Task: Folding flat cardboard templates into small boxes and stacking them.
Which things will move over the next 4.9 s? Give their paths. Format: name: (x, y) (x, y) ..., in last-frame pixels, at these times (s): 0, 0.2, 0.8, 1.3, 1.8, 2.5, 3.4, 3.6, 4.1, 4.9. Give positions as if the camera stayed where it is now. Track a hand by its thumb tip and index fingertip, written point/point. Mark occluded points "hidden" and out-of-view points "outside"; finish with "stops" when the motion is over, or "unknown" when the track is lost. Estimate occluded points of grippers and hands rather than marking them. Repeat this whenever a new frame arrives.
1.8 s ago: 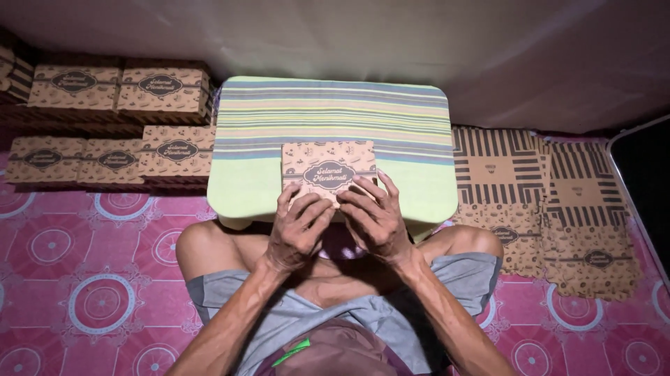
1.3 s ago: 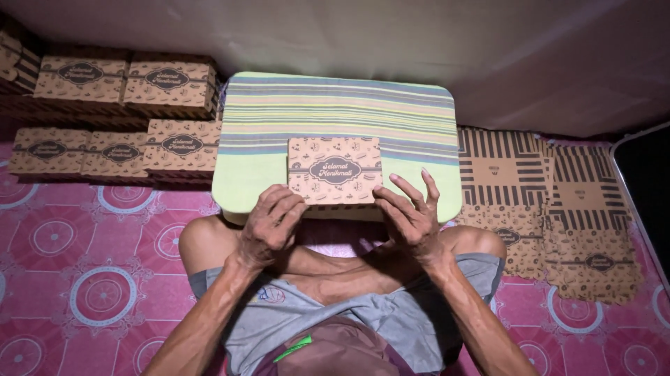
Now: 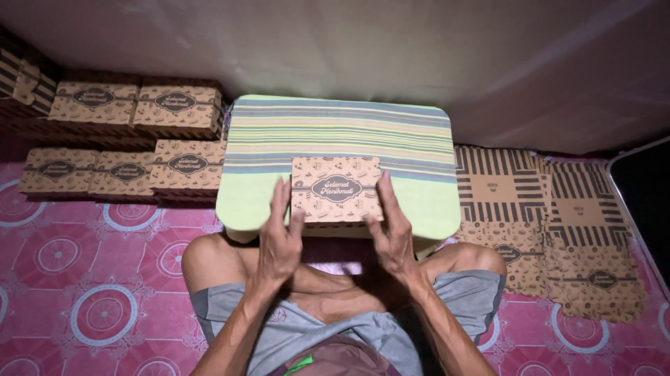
left hand: (303, 206)/(287, 177) (307, 166)/(298, 151) (334, 161)/(336, 160) (342, 160)/(343, 165) (322, 157)/(322, 164) (313, 159)/(325, 159) (304, 157)/(302, 147) (312, 190)/(290, 158) (327, 222)/(333, 209) (298, 230)/(287, 211)
right hand: (366, 211)/(380, 177) (370, 168)/(378, 149) (349, 162)/(350, 160) (355, 161)/(353, 162) (356, 160)/(353, 163) (352, 158)/(352, 159) (370, 158)/(370, 155) (365, 204)/(375, 176) (363, 223)/(350, 211) (369, 241)/(395, 209)

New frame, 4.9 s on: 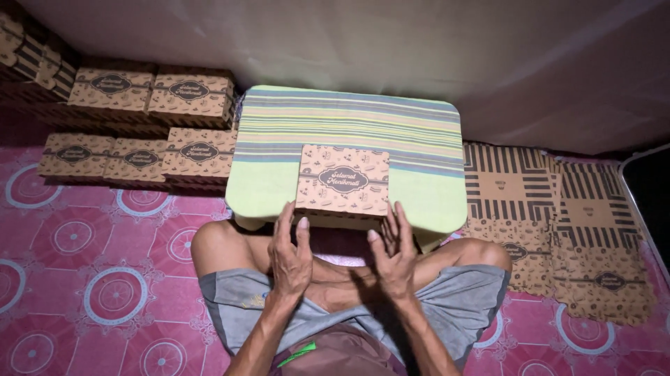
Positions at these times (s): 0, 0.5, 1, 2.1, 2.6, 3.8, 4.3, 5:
folded brown printed cardboard box: (343, 182) (279, 191) (95, 181) (137, 147) stops
left hand: (302, 220)/(292, 201) (253, 221)/(228, 209) (77, 209)/(53, 221) (210, 180)/(174, 161) (221, 180)/(216, 152) (237, 269)/(207, 247) (225, 236)/(203, 227) (213, 241)/(200, 238)
right hand: (372, 233)/(400, 202) (303, 266)/(324, 222) (314, 222)/(312, 196) (315, 224)/(315, 193) (315, 223)/(314, 193) (444, 210)/(453, 192) (533, 256)/(543, 261) (517, 239)/(553, 242)

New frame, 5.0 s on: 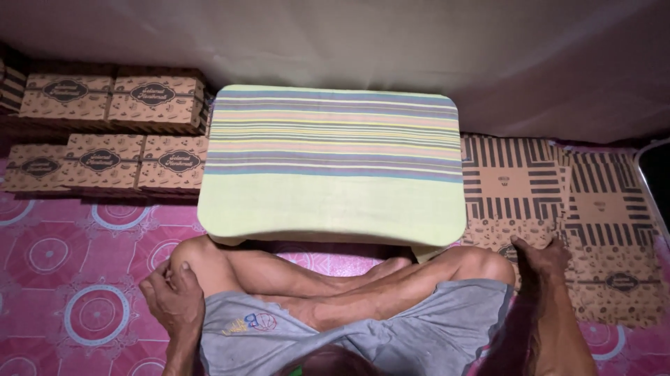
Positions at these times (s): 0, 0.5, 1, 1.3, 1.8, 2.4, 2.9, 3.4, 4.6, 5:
flat cardboard box template: (513, 212) (511, 214) (508, 213) (522, 206) (580, 204) (536, 221) (351, 159) (352, 160) (330, 170) (329, 169)
left hand: (184, 267)/(170, 263) (181, 265)/(171, 263) (182, 264)/(171, 262) (181, 263)/(170, 262) (181, 263)/(173, 257) (176, 269)/(163, 267) (180, 271)/(166, 266) (181, 266)/(170, 263) (308, 253)/(310, 231) (336, 224)/(332, 222)
right hand: (514, 241)/(552, 242) (513, 240)/(549, 251) (547, 240)/(553, 244) (580, 233)/(582, 231) outside/(668, 191) (592, 132)/(564, 134) (336, 103)/(336, 80) (447, 188)/(462, 176) (407, 231)/(401, 230) (415, 214)/(420, 196)

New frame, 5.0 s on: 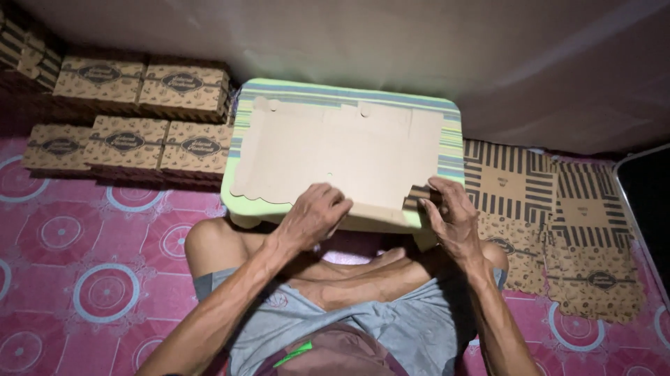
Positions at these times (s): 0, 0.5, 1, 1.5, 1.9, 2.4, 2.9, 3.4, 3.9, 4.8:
left hand: (348, 207)/(344, 206) (353, 187)/(346, 172) (351, 195)/(352, 173) (351, 247)/(347, 217) (357, 235)/(347, 199) (337, 228)/(325, 195) (333, 220)/(321, 187) (270, 226)/(261, 206) (236, 202)/(226, 188) (247, 204)/(248, 176)
right hand: (422, 200)/(427, 183) (397, 220)/(399, 196) (368, 226)/(371, 197) (373, 227)/(383, 195) (385, 227)/(396, 201) (407, 231)/(421, 207) (400, 227)/(415, 201) stops

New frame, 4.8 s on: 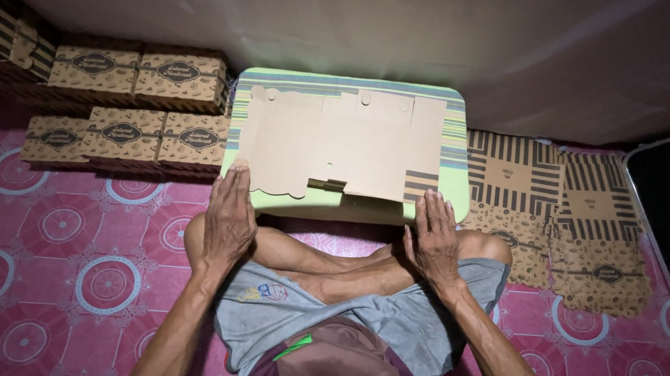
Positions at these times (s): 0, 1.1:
left hand: (246, 201)/(247, 172) (251, 167)/(251, 157)
right hand: (407, 224)/(419, 196) (424, 195)/(427, 179)

